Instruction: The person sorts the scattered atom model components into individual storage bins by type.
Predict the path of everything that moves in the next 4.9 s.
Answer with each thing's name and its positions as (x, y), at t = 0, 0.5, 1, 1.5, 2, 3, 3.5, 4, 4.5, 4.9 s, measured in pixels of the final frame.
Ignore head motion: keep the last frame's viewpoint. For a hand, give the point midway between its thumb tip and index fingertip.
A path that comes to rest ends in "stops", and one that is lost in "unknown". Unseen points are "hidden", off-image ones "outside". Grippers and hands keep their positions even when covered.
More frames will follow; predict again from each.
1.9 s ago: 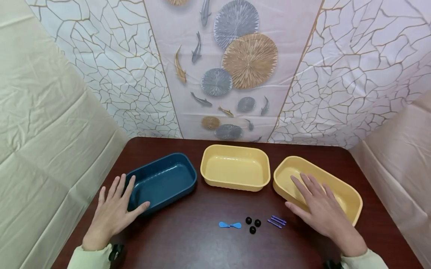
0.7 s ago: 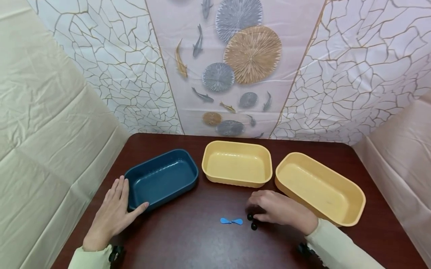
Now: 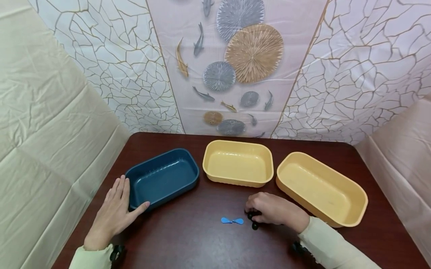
black atom ball: (251, 215) (246, 209) (235, 196) (215, 181) (198, 172) (181, 172) (179, 172) (177, 169) stops
right hand: (256, 216) (251, 209) (240, 198) (221, 182) (202, 174) (186, 174) (183, 172) (195, 163) (222, 170) (246, 189)

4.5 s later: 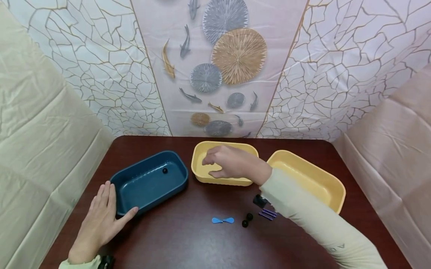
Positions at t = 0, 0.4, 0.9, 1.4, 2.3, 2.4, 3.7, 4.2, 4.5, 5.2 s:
black atom ball: (249, 217) (249, 217) (249, 217) (249, 216) (239, 202) (237, 201) (183, 175) (171, 171) (168, 172) (179, 175)
right hand: (211, 170) (235, 188) (249, 207) (254, 216) (243, 203) (241, 202) (189, 177) (176, 172) (174, 173) (185, 166)

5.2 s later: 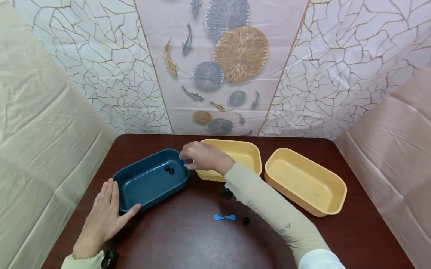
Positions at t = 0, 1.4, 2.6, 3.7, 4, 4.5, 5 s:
black atom ball: (246, 220) (246, 220) (232, 197) (191, 176) (181, 173) (172, 172) (172, 171)
right hand: (187, 164) (248, 209) (235, 199) (194, 178) (184, 175) (174, 174) (174, 171)

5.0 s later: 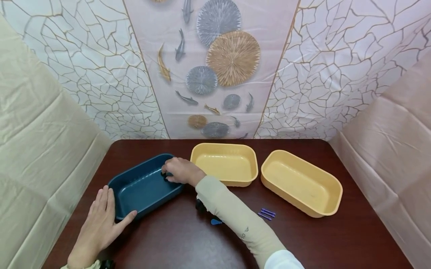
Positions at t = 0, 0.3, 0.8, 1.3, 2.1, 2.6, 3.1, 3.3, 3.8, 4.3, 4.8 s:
right hand: (170, 175) (175, 170) (188, 168) (210, 178) (230, 207) (233, 220) (232, 222) (232, 221) (232, 221) (233, 221) (233, 217)

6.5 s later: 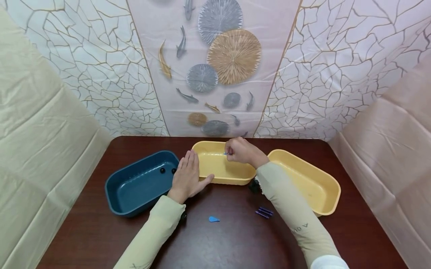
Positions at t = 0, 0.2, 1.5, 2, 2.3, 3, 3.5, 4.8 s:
blue teardrop orbital piece: (213, 219) (213, 219) (213, 219) (213, 219) (213, 219) (213, 218) (212, 219) (231, 183)
right hand: (232, 154) (231, 154) (229, 167) (225, 191) (221, 205) (222, 221) (221, 219) (235, 183)

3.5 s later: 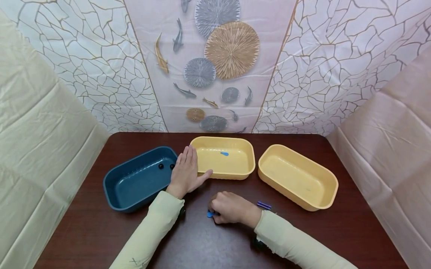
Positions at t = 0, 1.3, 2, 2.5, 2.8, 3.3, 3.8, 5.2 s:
blue teardrop orbital piece: (211, 214) (229, 178) (228, 159) (227, 156) (226, 156) (222, 158) stops
right hand: (220, 214) (233, 179) (235, 160) (234, 158) (232, 159) (231, 158) (242, 153) (318, 180)

